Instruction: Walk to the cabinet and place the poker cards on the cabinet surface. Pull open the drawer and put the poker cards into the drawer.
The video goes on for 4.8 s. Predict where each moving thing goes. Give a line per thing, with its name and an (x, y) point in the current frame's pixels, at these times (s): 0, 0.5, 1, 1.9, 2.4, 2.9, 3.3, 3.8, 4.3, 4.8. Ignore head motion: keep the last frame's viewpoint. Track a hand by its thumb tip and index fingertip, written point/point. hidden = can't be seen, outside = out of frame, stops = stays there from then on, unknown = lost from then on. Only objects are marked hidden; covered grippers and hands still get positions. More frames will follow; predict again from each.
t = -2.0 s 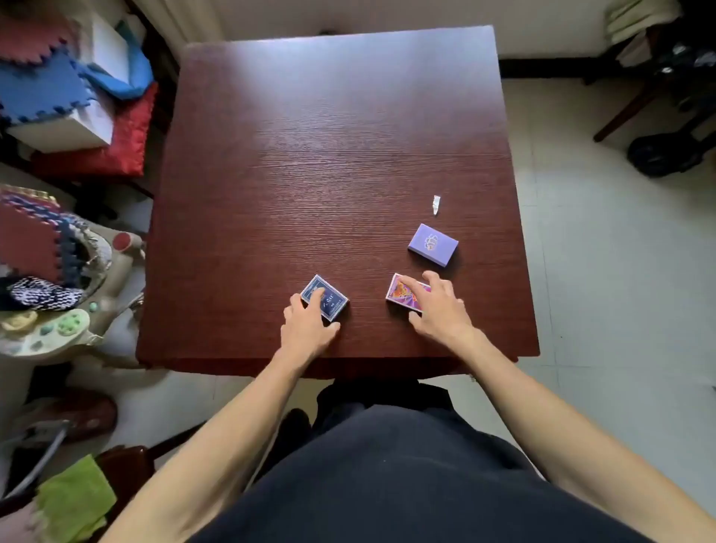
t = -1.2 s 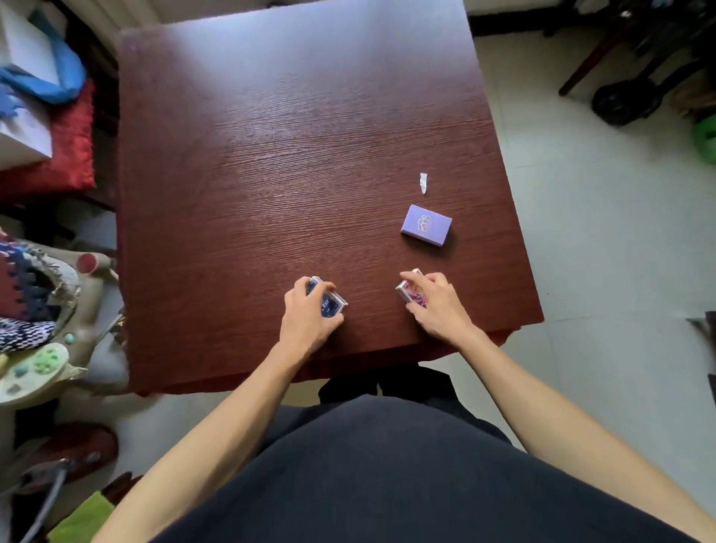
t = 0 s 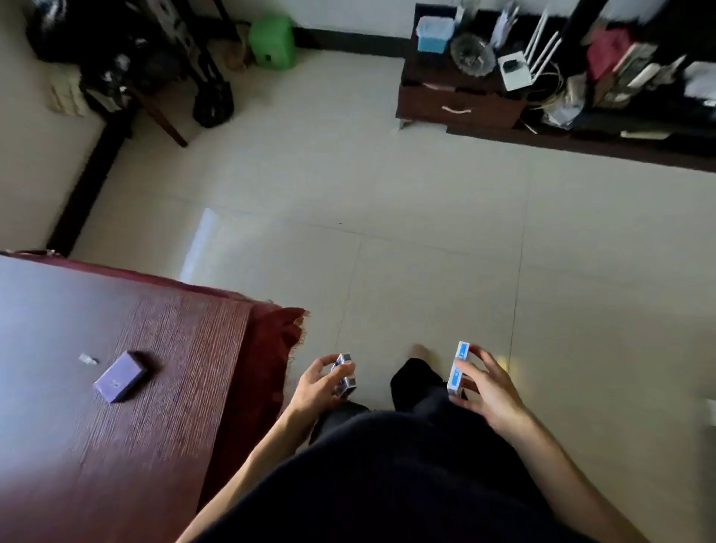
dark blue card box: (345, 374) (403, 278) (416, 162) (458, 21) outside outside (443, 8) (419, 70) stops
colorful pink and orange card box: (458, 367) (512, 292) (524, 190) (544, 42) outside outside (470, 10) (435, 64) (435, 69) (436, 70)
left hand: (353, 368)/(347, 363) (409, 270)/(406, 275) (423, 150)/(420, 161) outside/(460, 20) outside outside (450, 9)/outside (420, 73)/(417, 57) (421, 79)/(420, 59) (432, 78)/(426, 89)
right hand: (452, 363)/(460, 351) (509, 289)/(516, 277) (526, 181)/(531, 176) (545, 36)/(545, 30) outside outside (467, 7)/(468, 1) (433, 65)/(434, 57) (431, 72)/(434, 59) (474, 85)/(474, 93)

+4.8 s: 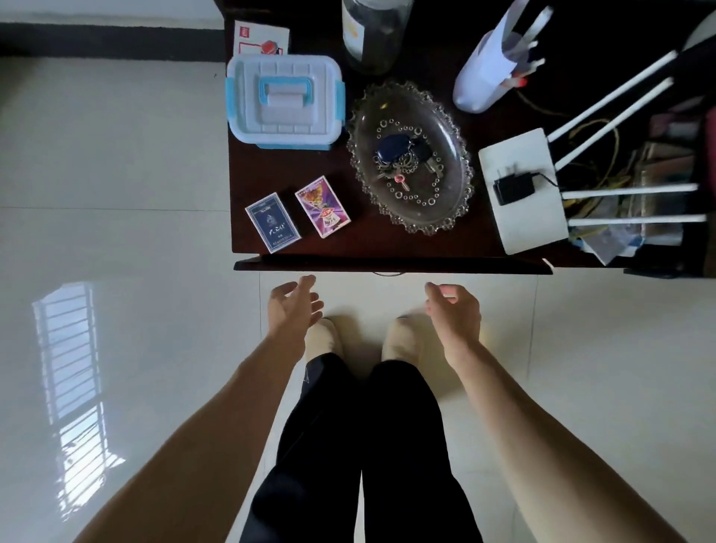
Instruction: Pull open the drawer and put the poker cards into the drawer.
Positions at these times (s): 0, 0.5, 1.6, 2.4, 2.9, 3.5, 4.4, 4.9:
dark blue card box: (273, 222) (273, 222) (273, 222) (273, 222) (273, 222) (274, 222) (336, 321) (387, 342)
colorful pink and orange card box: (322, 206) (322, 206) (322, 206) (322, 206) (322, 206) (315, 211) (401, 316) (463, 325)
dark wooden drawer: (390, 265) (391, 264) (389, 313) (385, 371) stops
left hand: (312, 278)/(304, 285) (327, 261)/(326, 264) (330, 315)/(334, 320) (328, 376)/(328, 378) (302, 344)/(294, 346) (279, 259)/(250, 199) (359, 346)/(317, 312) (407, 362)/(370, 337)
right hand: (430, 284)/(431, 292) (473, 264)/(461, 280) (467, 312)/(454, 326) (461, 376)/(454, 390) (404, 344)/(409, 346) (338, 225)/(301, 179) (383, 336)/(422, 299) (447, 329)/(480, 325)

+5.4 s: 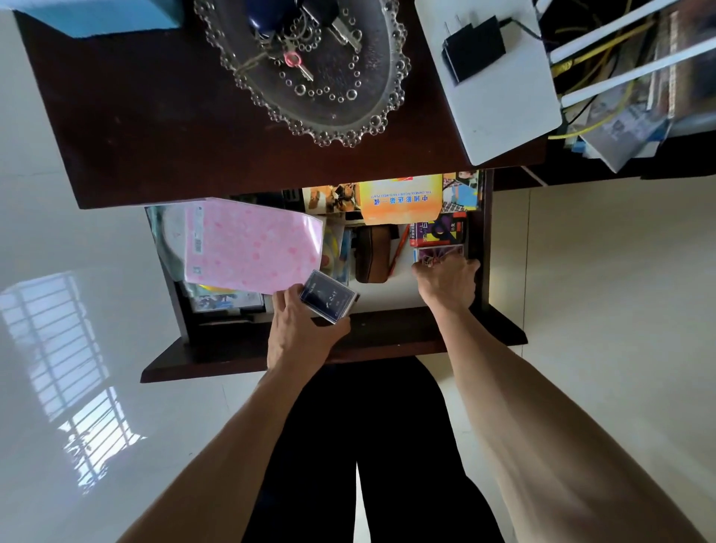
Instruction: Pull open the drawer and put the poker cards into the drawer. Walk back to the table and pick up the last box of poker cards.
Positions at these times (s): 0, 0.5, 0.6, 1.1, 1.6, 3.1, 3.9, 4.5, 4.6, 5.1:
dark blue card box: (328, 297) (333, 296) (336, 298) (354, 324) (408, 296) (453, 307) (453, 307) hidden hidden hidden
left hand: (349, 321)/(305, 287) (354, 323)/(310, 282) (354, 331)/(318, 285) (356, 360)/(348, 283) (310, 331)/(307, 317) unknown
right hand: (415, 266)/(448, 261) (418, 275)/(443, 263) (411, 280)/(424, 268) (363, 352)/(357, 309) (388, 315)/(432, 280) unknown

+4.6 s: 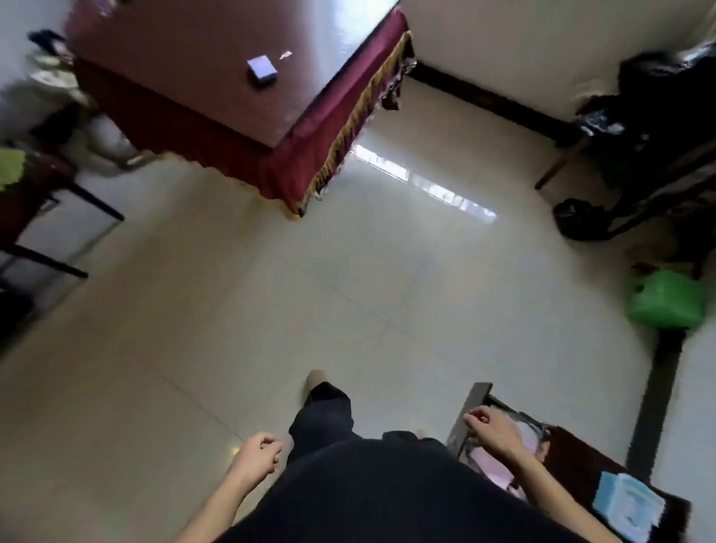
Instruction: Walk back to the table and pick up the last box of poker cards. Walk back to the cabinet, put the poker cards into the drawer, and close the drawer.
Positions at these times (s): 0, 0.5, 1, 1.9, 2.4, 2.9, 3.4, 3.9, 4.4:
lavender card box: (262, 68) (262, 68) (262, 68) (262, 68) (262, 68) (262, 68) (259, 64) (241, 102) (133, 222)
left hand: (273, 457)/(278, 459) (177, 416)/(185, 416) (124, 302)/(133, 305) (86, 174)/(88, 176) (125, 113)/(129, 115) (134, 96)/(136, 97) (119, 99)/(122, 102) (132, 100)/(135, 105) (168, 132)/(169, 137)
right hand: (468, 424)/(466, 428) (337, 318)/(338, 324) (277, 241)/(281, 249) (215, 199)/(215, 205) (223, 158)/(221, 160) (239, 69)/(254, 64) (251, 71)/(258, 61) (230, 96)/(252, 93) (134, 213)/(150, 228)

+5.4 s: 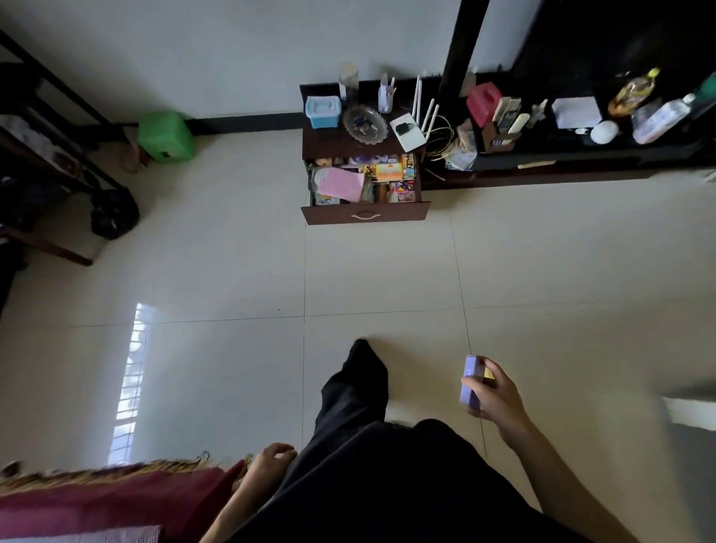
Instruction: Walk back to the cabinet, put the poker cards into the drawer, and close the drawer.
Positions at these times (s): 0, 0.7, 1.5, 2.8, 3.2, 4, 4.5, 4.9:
lavender card box: (472, 382) (440, 221) (413, 131) (393, 194) (399, 199) hidden hidden (404, 198)
left hand: (290, 459)/(290, 460) (314, 235)/(315, 239) (290, 182)/(294, 188) (338, 203)/(338, 209) (338, 207)/(339, 209) (338, 205)/(339, 212) (338, 207)/(340, 213) (336, 202)/(335, 205)
right hand: (465, 382)/(472, 363) (433, 218)/(441, 208) (408, 126)/(414, 122) (395, 198)/(390, 191) (392, 203)/(395, 203) (390, 201)/(391, 198) (392, 204)/(396, 202) (391, 197)/(392, 202)

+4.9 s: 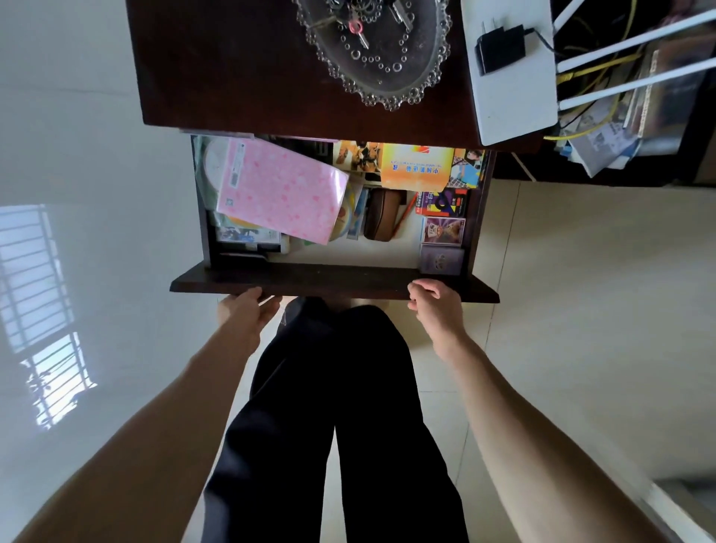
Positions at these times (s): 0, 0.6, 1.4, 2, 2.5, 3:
dark wooden drawer: (335, 282) (339, 284) (341, 282) (344, 237) (351, 187) (349, 143)
left hand: (263, 292)/(264, 290) (256, 291)/(257, 292) (256, 291)/(258, 291) (253, 242)/(255, 246) (251, 188)/(256, 191) (253, 155)/(256, 138)
right hand: (411, 285)/(410, 286) (433, 295)/(421, 293) (432, 294)/(426, 291) (442, 262)/(440, 247) (451, 199)/(446, 197) (451, 163)/(443, 154)

